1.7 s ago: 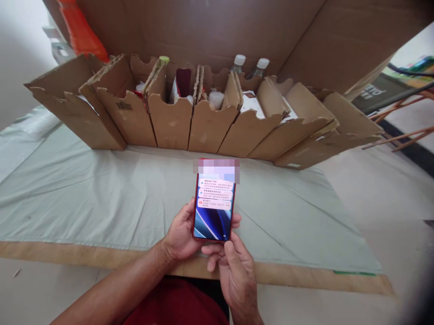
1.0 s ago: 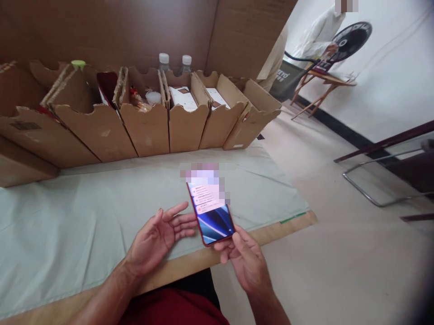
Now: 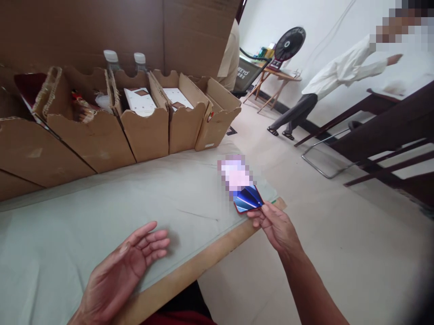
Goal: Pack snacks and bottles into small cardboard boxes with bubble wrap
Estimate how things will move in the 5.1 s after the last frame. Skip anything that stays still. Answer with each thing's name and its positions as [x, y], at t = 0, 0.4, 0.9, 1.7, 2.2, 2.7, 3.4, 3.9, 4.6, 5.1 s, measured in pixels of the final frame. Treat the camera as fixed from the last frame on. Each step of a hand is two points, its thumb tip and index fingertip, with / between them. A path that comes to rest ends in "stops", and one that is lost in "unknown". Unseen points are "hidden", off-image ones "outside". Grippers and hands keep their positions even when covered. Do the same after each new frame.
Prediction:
smartphone in red case: [241, 185] [244, 185] [250, 179] [247, 183] [245, 183] [244, 182] [248, 182] hidden hidden [249, 178]
left hand: [129, 238]/[155, 224] [130, 237]/[154, 224] [129, 237]/[153, 224] [130, 237]/[154, 226] [132, 234]/[151, 227] [127, 235]/[148, 227] [132, 235]/[148, 227] [138, 242]/[154, 226] [12, 294]/[66, 259] [120, 214]/[139, 205]
right hand: [260, 205]/[254, 202] [265, 204]/[258, 200] [269, 196]/[263, 194] [271, 198]/[263, 197] [268, 190]/[269, 200] [245, 192]/[255, 178] [249, 191]/[260, 175] unknown

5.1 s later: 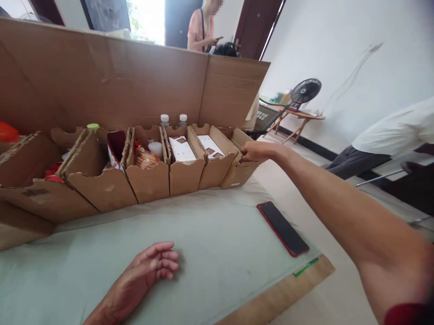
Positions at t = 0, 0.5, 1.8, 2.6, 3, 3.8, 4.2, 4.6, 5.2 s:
bubble wrap sheet: hidden hidden [145, 280] [161, 323] [157, 279] [139, 277] stops
bubble wrap sheet: hidden hidden hidden hidden hidden hidden [223, 142] [130, 269] [137, 292]
left hand: [160, 254]/[173, 245] [153, 248]/[168, 240] [153, 267]/[158, 257] [137, 298]/[142, 285] [127, 271]/[120, 276] [163, 290]/[169, 270] [161, 288]/[168, 269] [104, 287]/[135, 258] outside/[139, 284]

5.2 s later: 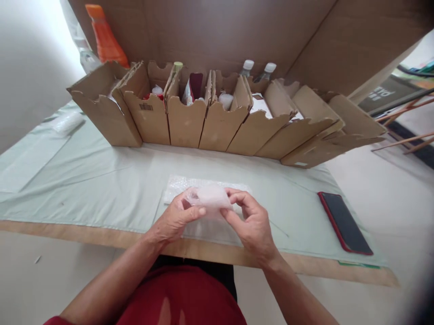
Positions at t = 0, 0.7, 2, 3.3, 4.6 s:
bubble wrap sheet: [210, 199] [216, 210] [215, 178] stops
bubble wrap sheet: hidden hidden hidden [194, 206] [200, 232]
left hand: [209, 208]/[211, 195] [195, 194]/[194, 197] [204, 208]/[211, 196] [188, 209]/[195, 189] [157, 210]/[157, 226]
right hand: [220, 206]/[226, 208] [253, 218]/[226, 192] unknown

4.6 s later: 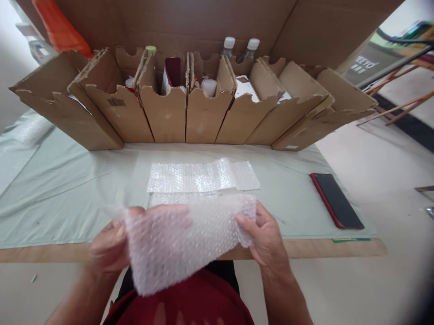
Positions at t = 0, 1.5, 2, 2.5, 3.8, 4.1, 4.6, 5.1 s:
bubble wrap sheet: [190, 237] [208, 197] stops
bubble wrap sheet: [209, 87] [209, 87] [209, 87] [212, 84] [176, 199] [192, 205] [200, 262] [217, 176]
left hand: [133, 223]/[140, 237] [190, 201]/[200, 186] [195, 201]/[201, 185] [196, 202]/[201, 185] [181, 203]/[181, 199] [184, 210]/[193, 209] [171, 259]/[191, 234] [174, 171]/[173, 167]

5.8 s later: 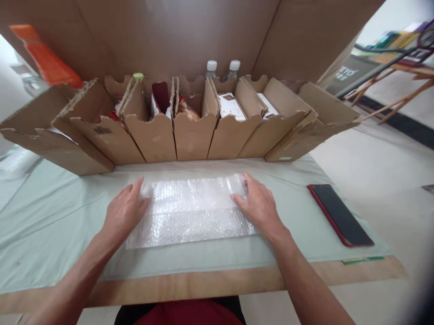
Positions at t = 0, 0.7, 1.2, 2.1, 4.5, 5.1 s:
bubble wrap sheet: [169, 113] [169, 113] [165, 73] [181, 246] [200, 210] [200, 210]
left hand: [144, 195]/[141, 178] [201, 240]/[202, 206] [198, 234]/[199, 203] [136, 253]/[166, 200] [201, 216]/[206, 210] [120, 206]/[145, 182]
right hand: [238, 193]/[244, 174] [169, 105]/[169, 105] [169, 64]/[186, 71] [200, 222]/[200, 228] unknown

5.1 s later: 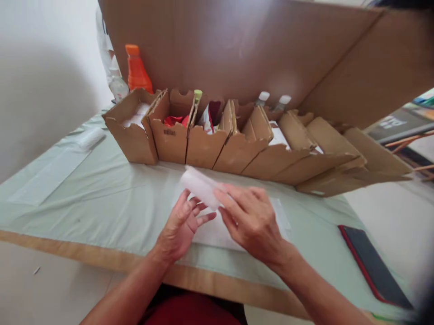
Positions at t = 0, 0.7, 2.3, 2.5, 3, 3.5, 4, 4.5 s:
bubble wrap sheet: [201, 187] [232, 294] [225, 199] stops
bubble wrap sheet: [140, 118] [140, 118] [140, 118] [139, 122] [187, 115] [231, 262] [233, 230] [225, 234]
left hand: [193, 201]/[199, 184] [228, 302]/[227, 248] [227, 234]/[229, 210] [229, 233]/[228, 210] [216, 234]/[214, 196] [208, 256]/[206, 253] [197, 217]/[194, 195] [210, 209]/[210, 184]
right hand: [229, 203]/[215, 190] [271, 299]/[278, 282] unknown

